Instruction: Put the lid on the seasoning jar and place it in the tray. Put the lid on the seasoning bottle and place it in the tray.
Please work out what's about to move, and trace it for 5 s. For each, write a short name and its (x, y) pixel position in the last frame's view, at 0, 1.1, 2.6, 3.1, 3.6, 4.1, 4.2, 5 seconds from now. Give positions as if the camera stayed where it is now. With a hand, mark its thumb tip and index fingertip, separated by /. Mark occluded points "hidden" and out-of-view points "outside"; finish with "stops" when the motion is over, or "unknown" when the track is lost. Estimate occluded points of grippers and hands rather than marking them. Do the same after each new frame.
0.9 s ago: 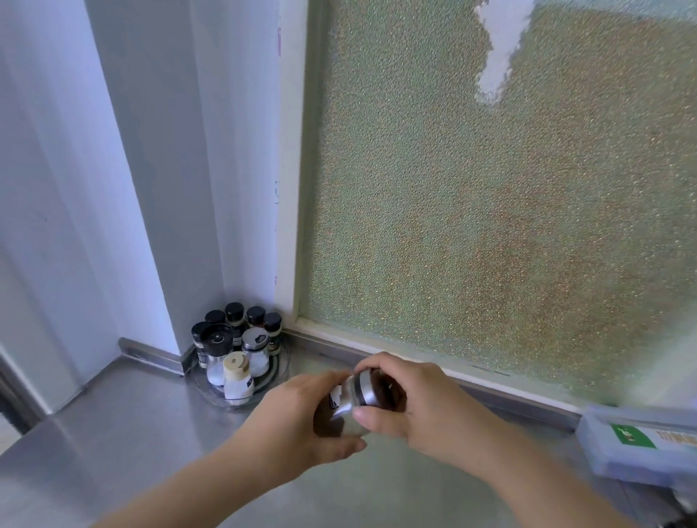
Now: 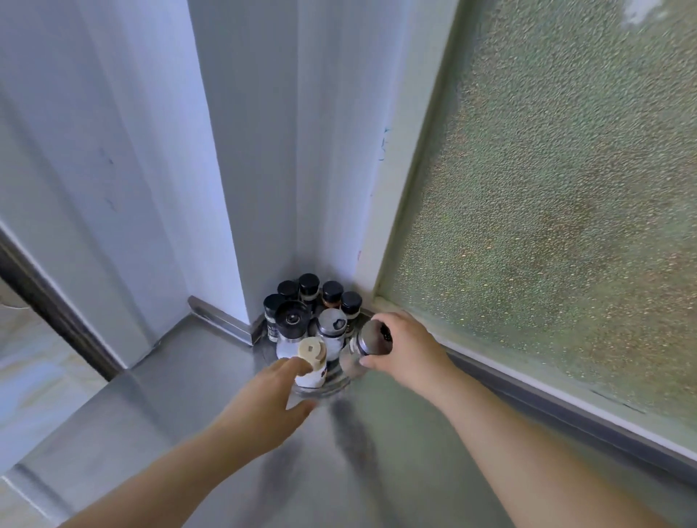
glass seasoning jar with silver lid: (364, 347) (340, 355) stops
seasoning bottle with red cap: hidden hidden outside outside outside (651, 484) (638, 484) (413, 428)
left hand: (320, 392)/(316, 362) (343, 372)/(345, 347) outside outside outside/(646, 486) outside/(632, 436) outside/(622, 439) (410, 462)/(390, 386)
right hand: (357, 359)/(368, 317) (376, 362)/(389, 321) outside outside outside outside/(683, 463) (680, 513)/(661, 457) (422, 411)/(425, 383)

